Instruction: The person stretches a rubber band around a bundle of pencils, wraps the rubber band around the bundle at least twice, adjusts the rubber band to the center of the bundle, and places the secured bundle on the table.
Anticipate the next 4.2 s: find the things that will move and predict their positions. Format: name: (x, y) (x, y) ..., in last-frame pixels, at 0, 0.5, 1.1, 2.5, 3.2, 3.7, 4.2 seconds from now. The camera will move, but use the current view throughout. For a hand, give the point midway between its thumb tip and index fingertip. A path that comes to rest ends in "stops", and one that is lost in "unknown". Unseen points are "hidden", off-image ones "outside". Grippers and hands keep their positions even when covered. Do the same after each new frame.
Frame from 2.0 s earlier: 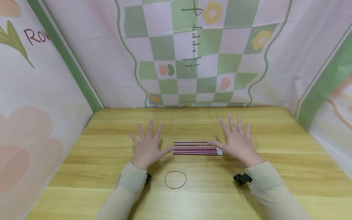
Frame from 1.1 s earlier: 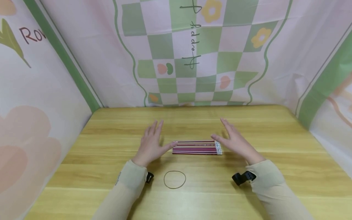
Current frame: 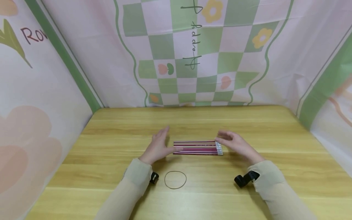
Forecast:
left hand: (182, 137) (187, 145) (186, 148) stops
right hand: (225, 135) (221, 141) (219, 147) stops

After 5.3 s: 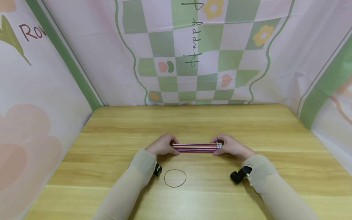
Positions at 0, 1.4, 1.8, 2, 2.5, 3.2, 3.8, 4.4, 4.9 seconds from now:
bundle of red striped pencils: (196, 148) (197, 147) (199, 144) (199, 143) (197, 141) (199, 141) (197, 142) (199, 141) (199, 139)
left hand: (186, 150) (186, 152) (189, 146) (190, 144) (193, 141) (198, 142) (197, 143) (189, 147) (188, 162)
right hand: (219, 149) (219, 150) (220, 146) (220, 145) (218, 141) (215, 141) (215, 143) (218, 141) (218, 140)

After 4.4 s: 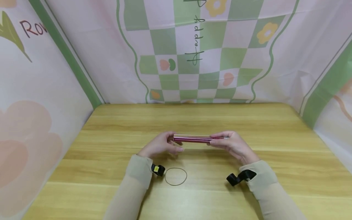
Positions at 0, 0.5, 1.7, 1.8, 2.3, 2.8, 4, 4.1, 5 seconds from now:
thin brown rubber band: (176, 176) (176, 176) (177, 173) (177, 171) (178, 153) (176, 145) (174, 140) (175, 140) (182, 141)
left hand: (190, 145) (189, 161) (188, 159) (189, 157) (189, 148) (187, 137) (190, 135) (192, 136) (197, 138)

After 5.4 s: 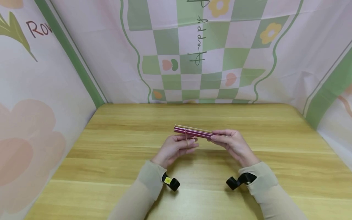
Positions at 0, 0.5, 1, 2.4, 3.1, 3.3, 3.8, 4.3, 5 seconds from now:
bundle of red striped pencils: (201, 134) (202, 131) (200, 131) (202, 134) (203, 140) (203, 140) (202, 142) (201, 139) (200, 136)
thin brown rubber band: (186, 135) (188, 130) (190, 131) (189, 134) (189, 142) (188, 142) (188, 142) (189, 138) (191, 136)

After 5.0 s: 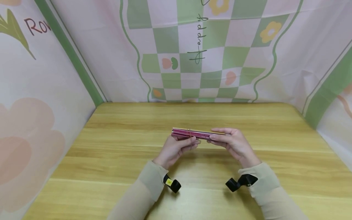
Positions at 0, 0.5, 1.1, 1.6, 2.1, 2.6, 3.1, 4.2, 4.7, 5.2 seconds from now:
left hand: (202, 138) (208, 144) (199, 139) (198, 135) (199, 134) (198, 136) (200, 137) (200, 139) stops

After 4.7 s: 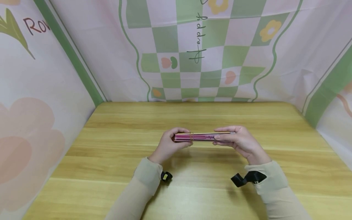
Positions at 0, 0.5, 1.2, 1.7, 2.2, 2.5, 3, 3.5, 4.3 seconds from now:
right hand: (223, 134) (222, 135) (223, 134) (223, 134) (222, 136) (220, 136) (221, 136) (217, 137) (214, 139)

